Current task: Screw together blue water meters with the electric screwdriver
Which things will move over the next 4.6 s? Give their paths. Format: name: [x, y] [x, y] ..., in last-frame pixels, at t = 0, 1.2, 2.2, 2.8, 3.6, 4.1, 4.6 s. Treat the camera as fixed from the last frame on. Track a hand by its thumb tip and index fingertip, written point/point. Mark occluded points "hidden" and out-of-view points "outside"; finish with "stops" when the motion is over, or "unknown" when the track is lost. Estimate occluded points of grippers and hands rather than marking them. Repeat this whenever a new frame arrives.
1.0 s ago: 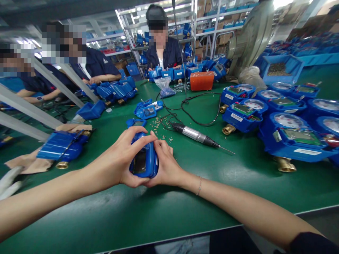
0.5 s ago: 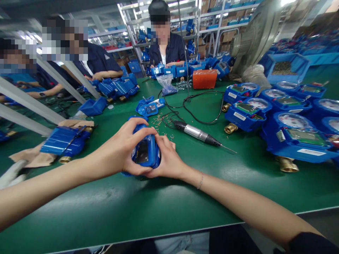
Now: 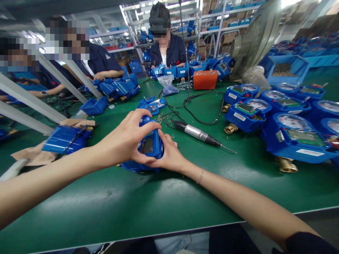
blue water meter: [140, 152] [134, 157] [137, 162] [136, 165] [139, 166] [139, 165] [137, 163]
blue meter cover with window: [150, 141] [75, 148] [112, 135] [131, 112] [131, 112] [130, 112] [130, 117]
left hand: [154, 153]/[160, 127] [43, 148]/[97, 129] [119, 132]/[119, 127] [148, 117]/[134, 105] [147, 116]/[136, 106] [146, 116]/[134, 106] [141, 119]/[132, 112]
right hand: [144, 165]/[155, 127] [143, 175]/[148, 134] [146, 182]/[147, 142] [152, 180]/[146, 142] [150, 178]/[150, 141] [149, 179]/[151, 142] [149, 176]/[149, 139]

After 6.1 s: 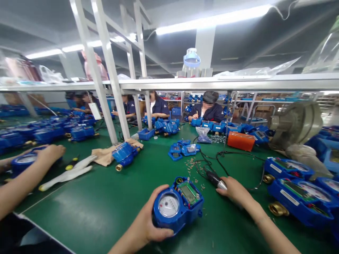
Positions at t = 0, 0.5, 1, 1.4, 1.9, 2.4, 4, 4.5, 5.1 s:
blue water meter: [177, 205] [162, 188] [168, 207] [173, 212] [173, 211] [179, 211] hidden [187, 209] [190, 214]
black and silver electric screwdriver: [224, 187] [227, 187] [238, 157] [218, 145] [208, 145] [217, 146] [204, 139] [240, 150] [226, 190]
left hand: [172, 231]/[167, 186] [161, 203]/[151, 182] [176, 224]/[157, 205] [183, 229]/[160, 207] [183, 229]/[161, 205] [186, 230]/[169, 205] unknown
right hand: [220, 190]/[220, 183] [221, 188]/[223, 182] [231, 141]/[231, 144] [200, 143]/[204, 146] [191, 144]/[194, 148] [196, 148]/[201, 153] [186, 136]/[188, 140] [223, 139]/[226, 142] [214, 190]/[214, 182]

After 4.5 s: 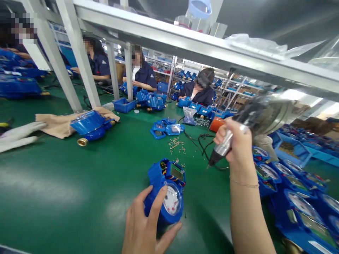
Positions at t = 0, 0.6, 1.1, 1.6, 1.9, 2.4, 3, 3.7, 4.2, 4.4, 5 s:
blue water meter: [167, 189] [170, 193] [177, 193] [184, 197] [185, 195] [172, 190] [164, 178] [150, 172] [154, 169] [149, 166] [151, 168]
black and silver electric screwdriver: [233, 135] [203, 168] [206, 169] stops
left hand: [167, 214]/[163, 189] [169, 201]/[157, 171] [165, 215]/[182, 185] [184, 227]/[206, 212] [180, 224]/[204, 210] [165, 204]/[170, 175] [155, 183]/[152, 163] [139, 165]/[142, 153] [161, 146]/[152, 133] [149, 139]/[147, 134] [145, 138]/[146, 137]
right hand: [223, 121]/[223, 126] [194, 169]/[195, 162] [187, 204]/[192, 180] [189, 204]/[196, 188] [193, 205]/[196, 191] [185, 200]/[190, 179] [176, 174]/[186, 162] [154, 159]/[164, 142] [161, 158]/[172, 138] [167, 155]/[167, 148] [168, 158]/[164, 154]

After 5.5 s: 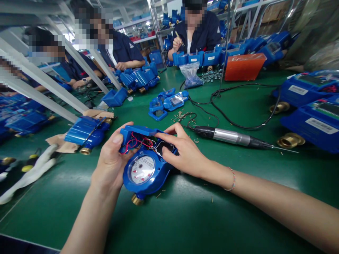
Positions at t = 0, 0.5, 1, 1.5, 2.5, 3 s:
right hand: [164, 148]/[153, 134] [162, 146]/[155, 136] [158, 149]/[147, 136] [160, 150]/[150, 148] [177, 139]/[173, 140] [174, 142]/[172, 141]

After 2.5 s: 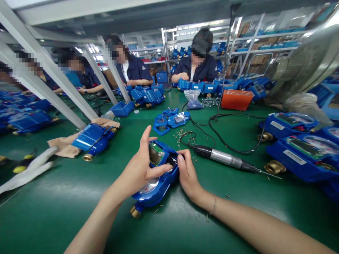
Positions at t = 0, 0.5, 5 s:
blue water meter: [155, 176] [156, 175] [57, 147]
left hand: [170, 164]/[150, 127] [145, 171]/[147, 155] [148, 143]/[142, 133]

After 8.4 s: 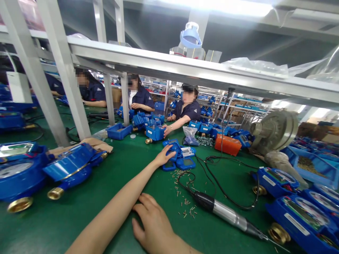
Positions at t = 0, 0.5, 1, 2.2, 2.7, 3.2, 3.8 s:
black and silver electric screwdriver: [228, 214] [228, 214] [228, 214] [228, 214] [227, 213] [220, 206] [338, 204]
blue water meter with cover: [155, 133] [145, 134] [144, 135] [160, 225] [160, 234] [156, 229] [170, 241]
left hand: [173, 152]/[172, 147] [148, 136]/[135, 129] [144, 136]/[138, 130] outside/[145, 223] outside/[163, 203] outside/[153, 198] outside/[165, 211]
right hand: [133, 221]/[129, 209] [133, 222]/[131, 211] [135, 217]/[131, 210] [186, 201]/[170, 203] [208, 204]/[206, 196] [218, 213]/[216, 203] [323, 229]/[331, 210]

